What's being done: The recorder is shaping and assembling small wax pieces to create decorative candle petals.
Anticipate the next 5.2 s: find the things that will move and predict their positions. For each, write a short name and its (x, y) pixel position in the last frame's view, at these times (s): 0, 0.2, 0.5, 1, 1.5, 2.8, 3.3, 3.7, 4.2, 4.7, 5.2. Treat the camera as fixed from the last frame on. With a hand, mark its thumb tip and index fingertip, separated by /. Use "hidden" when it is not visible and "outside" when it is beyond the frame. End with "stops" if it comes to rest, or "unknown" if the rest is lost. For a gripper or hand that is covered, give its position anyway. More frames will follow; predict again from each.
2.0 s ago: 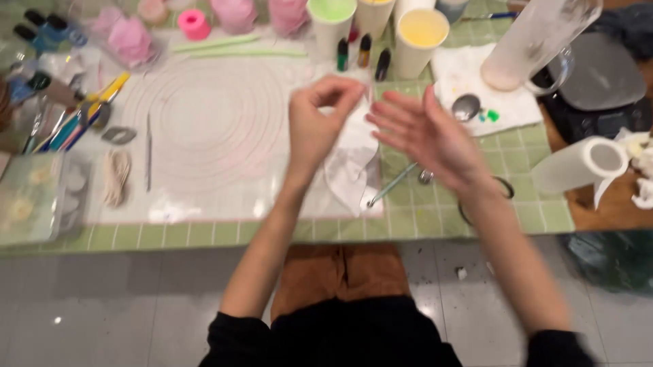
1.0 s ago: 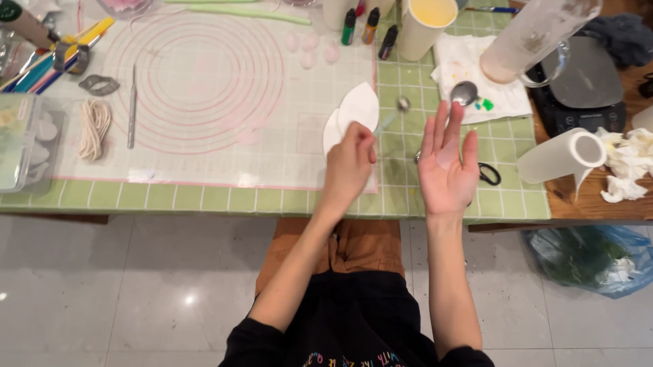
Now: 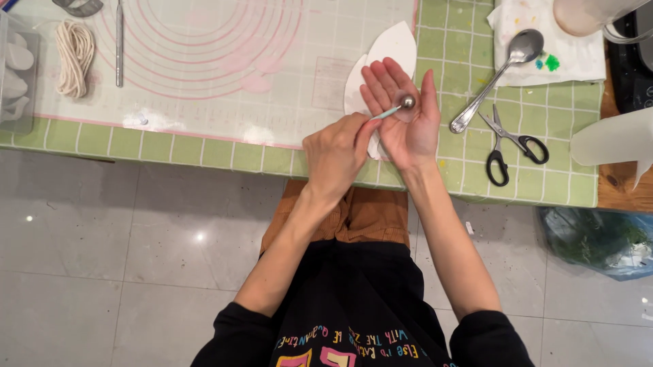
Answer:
pale pink wax petal: (405, 106) (401, 109) (400, 111) (401, 109) (402, 108) (401, 105) (415, 101) (486, 111) (436, 112) (396, 85) (394, 90)
mint-handled metal ball tool: (384, 114) (382, 109) (368, 115) (374, 115) (369, 105) (379, 130) (389, 113) (420, 98) (401, 127) (372, 171) (372, 171)
left hand: (376, 122)/(368, 124) (371, 118)/(361, 133) (367, 124)/(351, 122) (365, 123)/(358, 122) (358, 112)/(352, 131) (372, 138)/(367, 138) (384, 117)/(371, 127) (410, 103)/(400, 105) (432, 93)/(425, 95) (391, 93)/(389, 83) (388, 100)/(388, 94)
right hand: (435, 73)/(387, 59) (442, 74)/(383, 66) (444, 77)/(377, 69) (443, 75)/(380, 65) (437, 73)/(386, 66) (455, 73)/(386, 54) (460, 74)/(395, 52) (549, 97)/(509, 45) (475, 87)/(442, 51) (406, 94)/(396, 87) (403, 102)/(395, 90)

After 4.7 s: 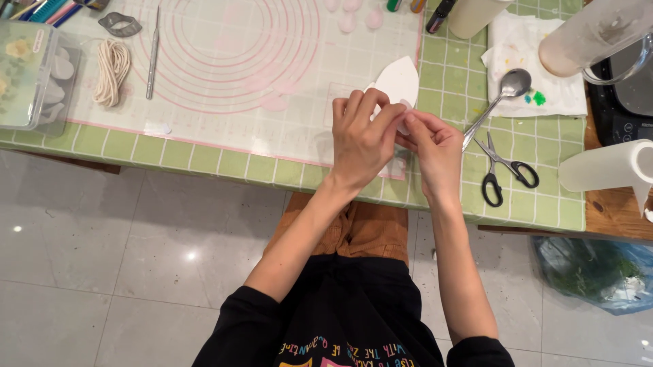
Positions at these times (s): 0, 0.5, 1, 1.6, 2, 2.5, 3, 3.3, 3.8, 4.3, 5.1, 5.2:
pale pink wax petal: (404, 108) (402, 112) (400, 126) (378, 150) (379, 150) (374, 130) (372, 123) (373, 127) (372, 124) (368, 96) (390, 112) (391, 114)
left hand: (400, 114)/(399, 106) (398, 119)/(398, 114) (335, 135)/(329, 121) (372, 144)/(377, 133) (370, 140)/(375, 129) (368, 125)/(369, 121) (368, 111)/(370, 109) (370, 110)/(372, 108) (369, 112)/(371, 112) (361, 103)/(362, 102) (382, 116)/(381, 113) (383, 115)/(379, 117)
right hand: (412, 117)/(403, 111) (410, 123)/(402, 113) (408, 126)/(396, 118) (384, 146)/(372, 144) (385, 141)/(371, 139) (391, 133)/(382, 119) (378, 139)/(377, 121) (378, 141)/(379, 122) (386, 138)/(375, 117) (388, 123)/(395, 114) (399, 119)/(401, 108) (396, 124)/(397, 110)

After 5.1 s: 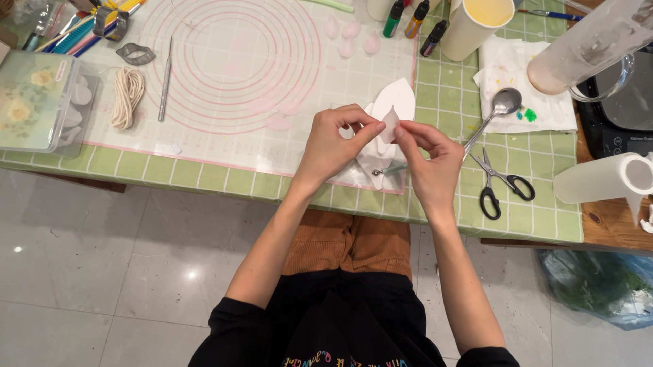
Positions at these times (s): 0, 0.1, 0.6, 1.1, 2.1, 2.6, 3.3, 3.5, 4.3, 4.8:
pale pink wax petal: (389, 125) (389, 127) (391, 129) (390, 128) (385, 126) (312, 10) (320, 22) stops
mint-handled metal ball tool: (398, 168) (398, 168) (398, 168) (398, 168) (398, 168) (398, 168) (423, 159) (448, 156) (457, 147) (457, 147)
white leaf-shaped veiner mold half: (395, 104) (395, 104) (395, 104) (395, 104) (395, 104) (395, 104) (395, 104) (395, 104) (406, 107) (413, 109)
left hand: (381, 129)/(380, 127) (382, 129)/(378, 130) (383, 130)/(379, 129) (382, 129)/(378, 129) (379, 129)/(371, 131) (307, 13)/(299, 15) (307, 76)/(319, 77) (307, 85)/(319, 86) (321, 84)/(322, 79) (384, 141)/(383, 124)
right hand: (397, 132)/(398, 122) (395, 137)/(395, 124) (392, 141)/(385, 133) (388, 146)/(381, 134) (393, 132)/(392, 123) (407, 140)/(407, 128) (437, 161)/(428, 155) (458, 155)/(446, 150) (413, 135)/(407, 126) (460, 109)/(437, 105)

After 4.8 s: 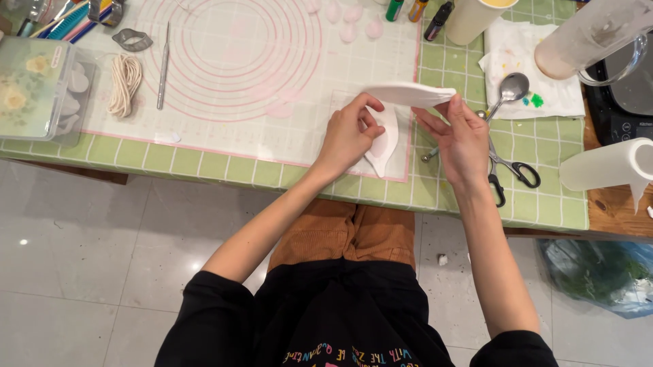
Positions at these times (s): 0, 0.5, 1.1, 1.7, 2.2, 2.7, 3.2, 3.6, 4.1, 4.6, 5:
white leaf-shaped veiner mold half: (408, 95) (409, 89) (410, 94) (376, 123) (378, 126) (378, 123) (380, 122) (380, 118) (383, 117) (386, 115) (388, 114)
left hand: (380, 130)/(380, 112) (381, 137)/(380, 125) (375, 106)/(376, 108) (358, 124)/(355, 120) (361, 133)/(355, 130) (376, 178)/(380, 166) (381, 176)/(379, 161) (375, 159)/(382, 153) (381, 156)/(384, 148) (373, 153)/(381, 148) (377, 149)/(382, 144)
right hand: (458, 97)/(435, 93) (460, 98)/(435, 92) (450, 108)/(432, 98) (387, 171)/(379, 154) (386, 179)/(384, 156) (388, 181)/(390, 157) (392, 171)/(391, 155) (393, 165)/(396, 150) (396, 158)/(394, 145) (398, 157)/(395, 142) (395, 154)/(393, 137)

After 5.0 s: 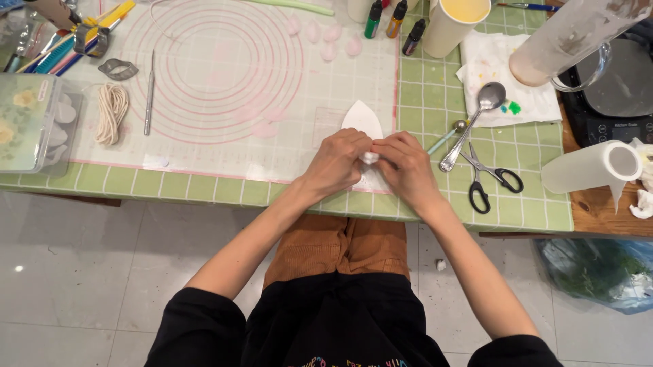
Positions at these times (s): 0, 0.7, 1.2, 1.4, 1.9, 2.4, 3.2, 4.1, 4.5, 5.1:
left hand: (358, 158)/(362, 153) (349, 149)/(355, 145) (353, 164)/(356, 142) (346, 149)/(352, 144) (349, 143)/(351, 140) (347, 148)/(351, 142) (351, 151)/(354, 142) (346, 151)/(350, 151) (342, 150)/(346, 150) (355, 164)/(357, 149)
right hand: (376, 163)/(372, 146) (375, 159)/(371, 146) (381, 152)/(373, 141) (383, 149)/(374, 140) (383, 148)/(375, 137) (381, 151)/(371, 142) (384, 153)/(374, 141) (382, 154)/(373, 142) (388, 162)/(374, 168) (384, 156)/(359, 167)

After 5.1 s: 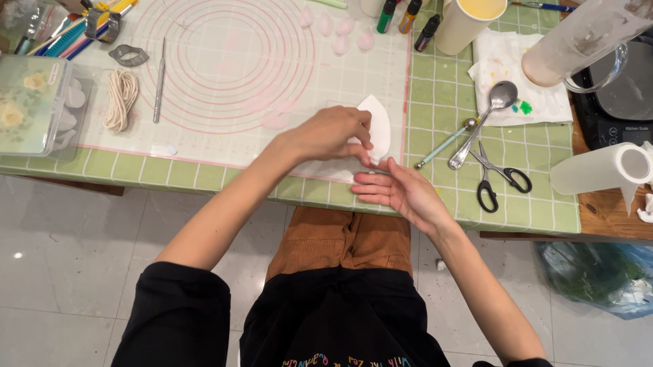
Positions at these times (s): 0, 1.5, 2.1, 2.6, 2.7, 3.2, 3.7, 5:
mint-handled metal ball tool: (444, 145) (444, 145) (444, 145) (444, 145) (444, 145) (461, 137) (363, 130) (361, 137)
white leaf-shaped veiner mold half: (375, 124) (375, 124) (353, 131) stops
pale pink wax petal: hidden hidden (385, 154) (434, 164) (448, 168) (439, 149) (431, 132) (392, 140)
left hand: (363, 164)/(366, 148) (367, 164)/(370, 150) (366, 155)/(371, 154) (431, 184)/(431, 173) (441, 179)/(441, 168) (438, 150)/(436, 149) (366, 144)/(370, 133) (360, 143)/(357, 149)
right hand: (393, 157)/(367, 167) (374, 174)/(365, 163) (424, 158)/(410, 152) (490, 147)/(428, 120) (504, 155)/(454, 128) (551, 177)/(556, 145) (471, 107)/(431, 84) (432, 115)/(391, 98)

